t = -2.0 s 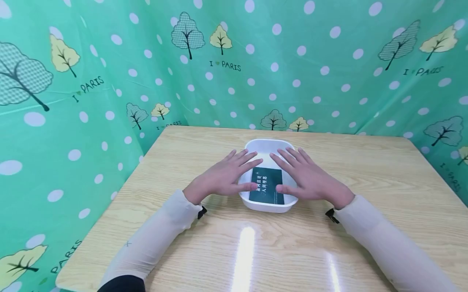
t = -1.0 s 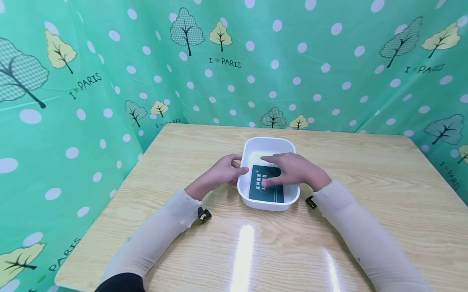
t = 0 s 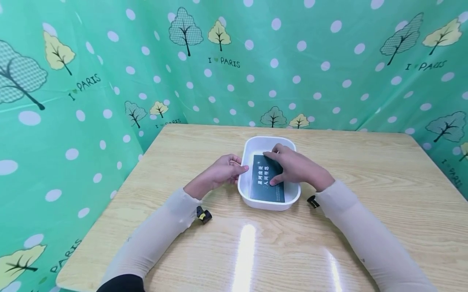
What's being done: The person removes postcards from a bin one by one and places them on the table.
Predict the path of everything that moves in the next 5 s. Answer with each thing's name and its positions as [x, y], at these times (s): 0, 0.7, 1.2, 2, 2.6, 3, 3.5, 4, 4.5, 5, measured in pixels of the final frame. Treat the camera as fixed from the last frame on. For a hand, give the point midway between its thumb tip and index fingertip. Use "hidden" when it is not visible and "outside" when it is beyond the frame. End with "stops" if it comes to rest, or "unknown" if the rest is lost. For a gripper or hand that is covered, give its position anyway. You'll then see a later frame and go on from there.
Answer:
dark green postcard: [268, 177] [275, 168] [291, 144] [329, 140] [321, 161] [321, 168] [321, 174] stops
right hand: [265, 169] [273, 151] [298, 129] [336, 120] [325, 143] [325, 152] [321, 159] [320, 161] [312, 147] [277, 153]

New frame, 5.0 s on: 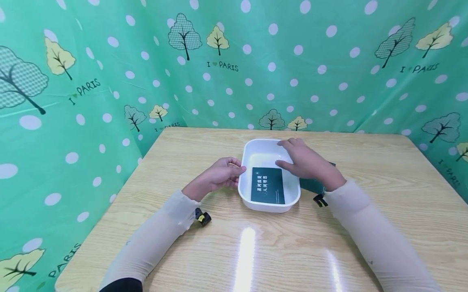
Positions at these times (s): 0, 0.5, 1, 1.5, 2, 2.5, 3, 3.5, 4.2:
dark green postcard: [268, 185] [268, 185] [268, 185] [268, 182] [266, 178] [265, 174] [268, 159] [285, 146] [316, 138]
right hand: [276, 155] [262, 172] [263, 180] [262, 175] [261, 166] [266, 156] [274, 142] [296, 127] [334, 116]

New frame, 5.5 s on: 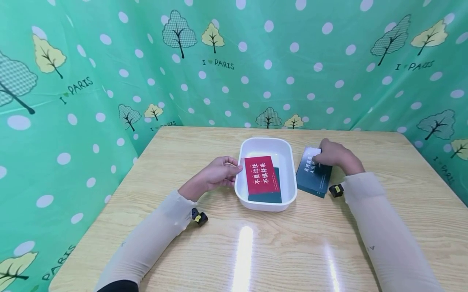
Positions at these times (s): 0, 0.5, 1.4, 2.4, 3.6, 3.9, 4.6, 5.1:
right hand: [317, 155] [314, 164] [312, 161] [269, 163] [256, 180] [256, 181] [257, 171] [256, 162]

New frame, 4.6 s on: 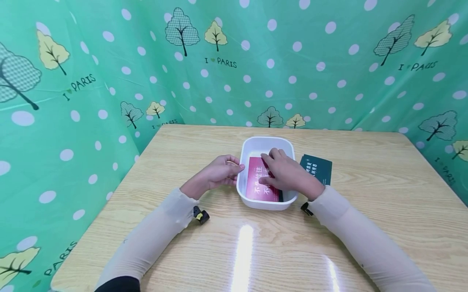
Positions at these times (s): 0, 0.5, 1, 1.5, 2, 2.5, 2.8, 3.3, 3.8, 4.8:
red postcard: [263, 179] [262, 177] [264, 171] [281, 145] [316, 136] [324, 154] [317, 162] [315, 171] stops
right hand: [258, 169] [258, 160] [266, 151] [292, 124] [332, 112] [331, 131] [319, 147] [315, 158] [313, 162] [310, 154]

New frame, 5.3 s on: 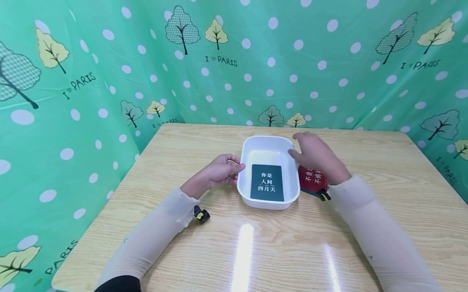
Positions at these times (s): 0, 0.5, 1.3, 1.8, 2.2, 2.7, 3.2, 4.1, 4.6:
dark green postcard with three text rows: [267, 182] [267, 182] [267, 182] [267, 181] [267, 181] [267, 178] [265, 176] [266, 169] [280, 149]
right hand: [290, 145] [266, 162] [260, 180] [260, 180] [259, 178] [261, 173] [260, 166] [265, 149] [287, 128]

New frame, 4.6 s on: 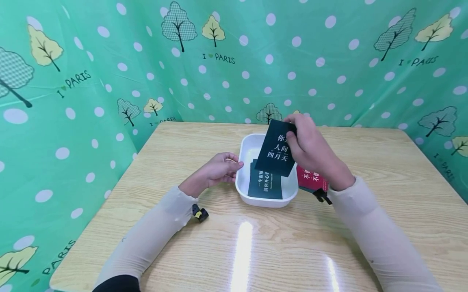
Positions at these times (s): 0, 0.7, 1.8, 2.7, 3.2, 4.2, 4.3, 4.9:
dark green postcard with three text rows: [278, 148] [313, 133] [318, 159] [313, 171] stops
right hand: [285, 126] [327, 107] [316, 136] [312, 156] [311, 158] [288, 139] [281, 138] [258, 162]

